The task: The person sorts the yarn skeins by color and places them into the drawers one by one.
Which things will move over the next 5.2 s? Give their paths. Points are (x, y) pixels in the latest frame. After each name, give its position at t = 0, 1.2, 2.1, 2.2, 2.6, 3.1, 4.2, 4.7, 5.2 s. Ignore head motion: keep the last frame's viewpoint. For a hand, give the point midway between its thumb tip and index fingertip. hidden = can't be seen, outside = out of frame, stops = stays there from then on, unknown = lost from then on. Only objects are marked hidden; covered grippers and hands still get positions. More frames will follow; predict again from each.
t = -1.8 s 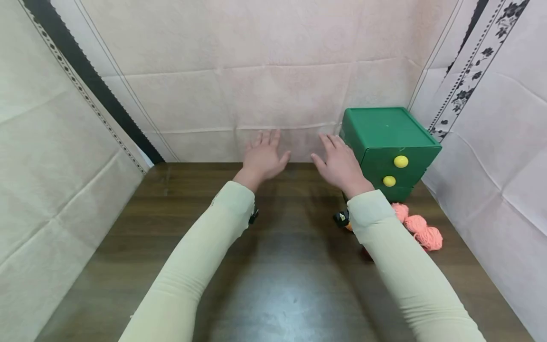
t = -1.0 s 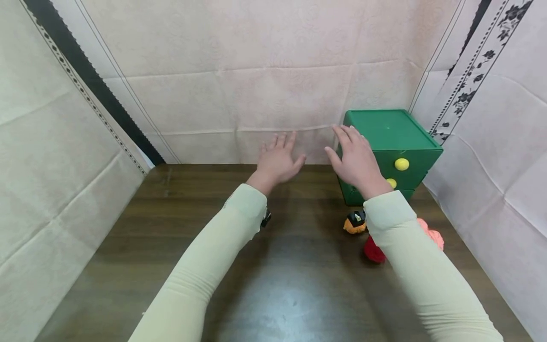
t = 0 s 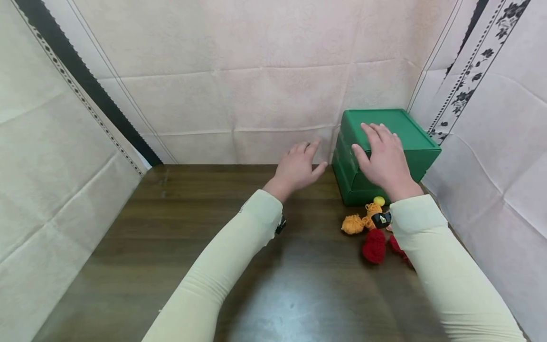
green three-drawer cabinet: (384, 156) (384, 156) (384, 156) (384, 156) (384, 156) (384, 156) (385, 155) (383, 154) (376, 148)
green drawer with yellow knob: (400, 161) (400, 161) (400, 161) (400, 161) (400, 161) (400, 161) (398, 162) (396, 161) (387, 155)
left hand: (321, 151) (347, 154) (361, 153) (362, 153) (365, 151) (369, 147) (373, 146) (370, 147) (360, 141)
right hand: (356, 135) (392, 135) (411, 139) (412, 140) (418, 140) (420, 142) (416, 148) (415, 150) (409, 143)

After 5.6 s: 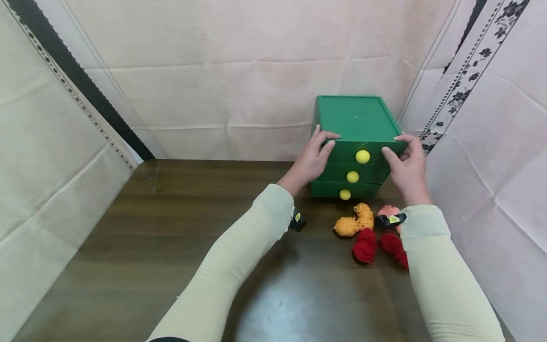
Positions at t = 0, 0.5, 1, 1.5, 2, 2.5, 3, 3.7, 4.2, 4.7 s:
green three-drawer cabinet: (354, 145) (337, 148) (322, 151) (305, 152) (293, 152) (285, 153) stops
green drawer with yellow knob: (362, 153) (341, 156) (327, 158) (310, 158) (297, 160) (287, 160) stops
left hand: (335, 139) (316, 142) (301, 144) (282, 145) (269, 146) (259, 147) (259, 145) (259, 139) (260, 124) (261, 125)
right hand: (387, 141) (370, 145) (355, 147) (338, 148) (324, 150) (315, 149) (314, 148) (316, 146) (307, 152) (284, 158)

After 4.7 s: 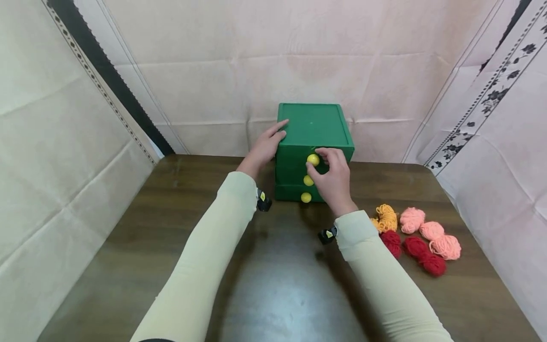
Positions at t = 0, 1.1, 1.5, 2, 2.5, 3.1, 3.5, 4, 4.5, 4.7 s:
green drawer with yellow knob: (313, 158) (313, 158) (313, 158) (314, 161) (314, 165) (314, 167) (314, 168) (315, 171) (315, 174) (315, 175)
right hand: (309, 157) (306, 159) (306, 160) (308, 163) (307, 167) (307, 170) (308, 173) (307, 177) (308, 181) (308, 183)

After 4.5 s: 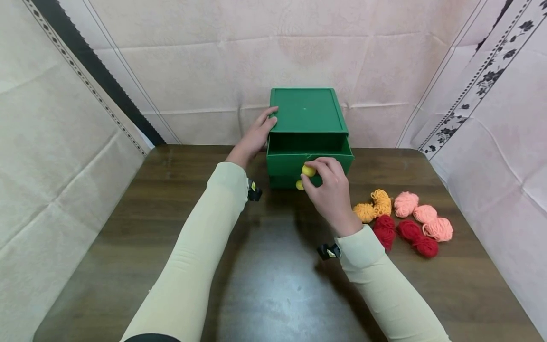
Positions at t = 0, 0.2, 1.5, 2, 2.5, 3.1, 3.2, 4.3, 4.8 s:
right hand: (301, 170) (302, 171) (313, 179) (323, 186) (332, 191) (341, 195) (343, 196) (353, 209) (353, 213)

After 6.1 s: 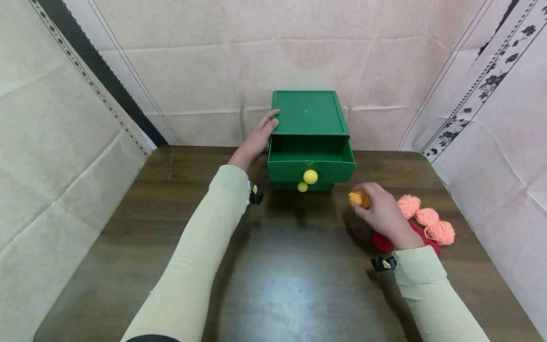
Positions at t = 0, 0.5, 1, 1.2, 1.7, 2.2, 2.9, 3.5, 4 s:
orange yarn skein: (360, 199) (363, 188) (366, 178) (368, 174) (370, 166) (371, 158) (364, 150) (354, 144) (346, 143)
right hand: (352, 198) (356, 187) (358, 176) (360, 171) (363, 162) (365, 154) (357, 147) (347, 144) (339, 143)

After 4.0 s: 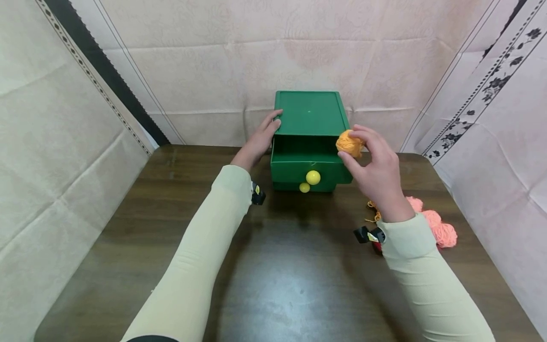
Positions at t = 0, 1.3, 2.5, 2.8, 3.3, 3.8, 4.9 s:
orange yarn skein: (350, 144) (333, 161) stops
right hand: (343, 144) (338, 149) (358, 148) (361, 149) (361, 151) (360, 154) (360, 160)

